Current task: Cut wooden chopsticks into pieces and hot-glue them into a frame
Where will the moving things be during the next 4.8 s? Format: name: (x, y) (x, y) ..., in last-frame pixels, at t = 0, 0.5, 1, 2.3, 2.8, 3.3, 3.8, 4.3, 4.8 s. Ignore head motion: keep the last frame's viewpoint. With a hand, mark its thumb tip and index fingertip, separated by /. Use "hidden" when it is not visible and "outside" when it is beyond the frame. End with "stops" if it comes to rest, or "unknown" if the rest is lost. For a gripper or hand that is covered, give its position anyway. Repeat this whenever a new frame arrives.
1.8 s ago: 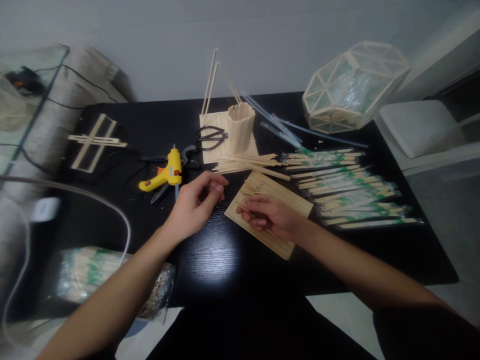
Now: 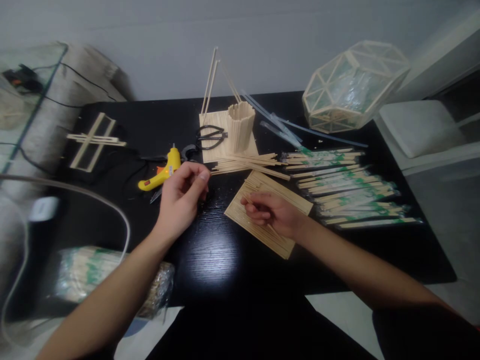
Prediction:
left hand: (211, 172)/(208, 179) (221, 181)/(216, 185) (225, 186)/(218, 190) (236, 200)/(233, 203) stops
right hand: (247, 197)/(243, 205) (246, 196)/(242, 207) (246, 198)/(240, 208) (241, 203)/(238, 213) stops

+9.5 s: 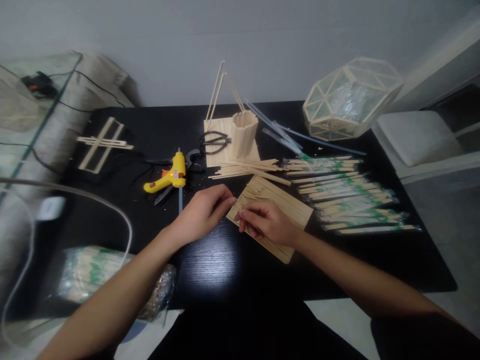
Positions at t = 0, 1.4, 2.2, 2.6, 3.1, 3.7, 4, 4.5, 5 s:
single wooden chopstick: (260, 232) (260, 232) (260, 234) (260, 235) (260, 237) (259, 243) (260, 246) stops
left hand: (234, 199)/(229, 207) (235, 199)/(228, 208) (239, 205)/(233, 214) (237, 202)/(230, 211) (237, 201)/(231, 210) (240, 205)/(236, 214) stops

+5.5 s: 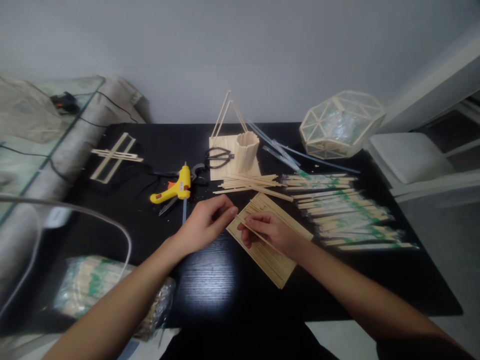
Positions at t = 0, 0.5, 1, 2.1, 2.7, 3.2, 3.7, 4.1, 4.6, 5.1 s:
yellow hot glue gun: (180, 187) (180, 187) (180, 187) (180, 187) (180, 187) (180, 187) (181, 184) (183, 187) (192, 179) (205, 186)
single wooden chopstick: (261, 238) (265, 253) (252, 260) (252, 257) (255, 258) (254, 258) (251, 256) (247, 247) (247, 248) (250, 245)
left hand: (236, 210)/(229, 219) (237, 209)/(231, 219) (240, 212)/(239, 217) (242, 224)/(241, 227) (217, 191)/(216, 197) (197, 188)/(199, 184) (177, 191)/(175, 178) (181, 198)/(180, 187) (198, 187)/(192, 191) (227, 202)/(216, 201)
right hand: (245, 220)/(239, 231) (244, 223)/(241, 231) (240, 229)/(244, 232) (239, 233)/(242, 237) (241, 231)/(241, 232) (242, 231)/(242, 230) (245, 226)/(245, 224) (249, 218)/(247, 216) (245, 219)/(243, 217) (240, 225)/(238, 223)

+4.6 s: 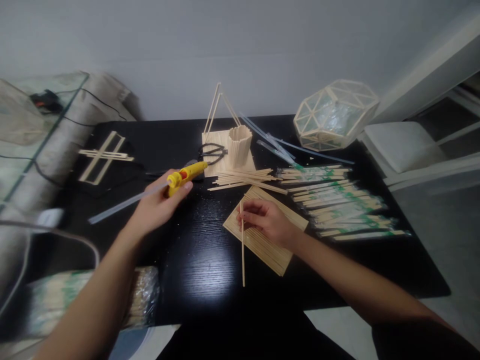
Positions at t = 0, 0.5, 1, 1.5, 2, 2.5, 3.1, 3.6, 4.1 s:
yellow hot glue gun: (185, 177) (200, 184) (217, 191) (213, 190) (202, 183) (200, 182) (210, 191) (215, 194) (215, 193)
single wooden chopstick: (243, 243) (246, 240) (252, 242) (251, 240) (253, 226) (252, 221) (261, 216) (251, 219) (251, 218)
left hand: (191, 185)/(185, 188) (221, 198)/(210, 198) (234, 209)/(221, 207) (232, 204)/(222, 205) (209, 186)/(208, 198) (210, 184)/(209, 199) (216, 195)/(212, 207) (217, 199)/(210, 212) (215, 198)/(207, 212)
right hand: (240, 215)/(238, 213) (234, 221)/(233, 219) (236, 220)/(234, 224) (237, 219)/(234, 226) (245, 211)/(237, 205) (250, 199)/(247, 202) (251, 199)/(251, 203) (250, 200)/(249, 205) (250, 201)/(249, 207)

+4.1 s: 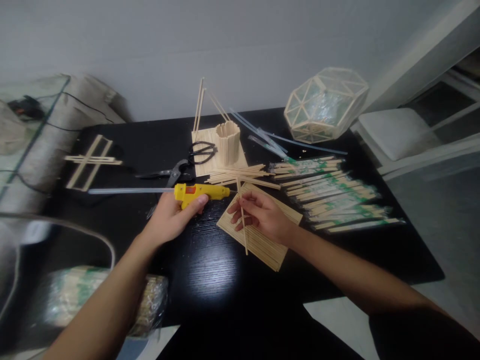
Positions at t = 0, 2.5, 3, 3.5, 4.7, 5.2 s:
yellow hot glue gun: (197, 194) hidden (193, 190) hidden (182, 181) (168, 177)

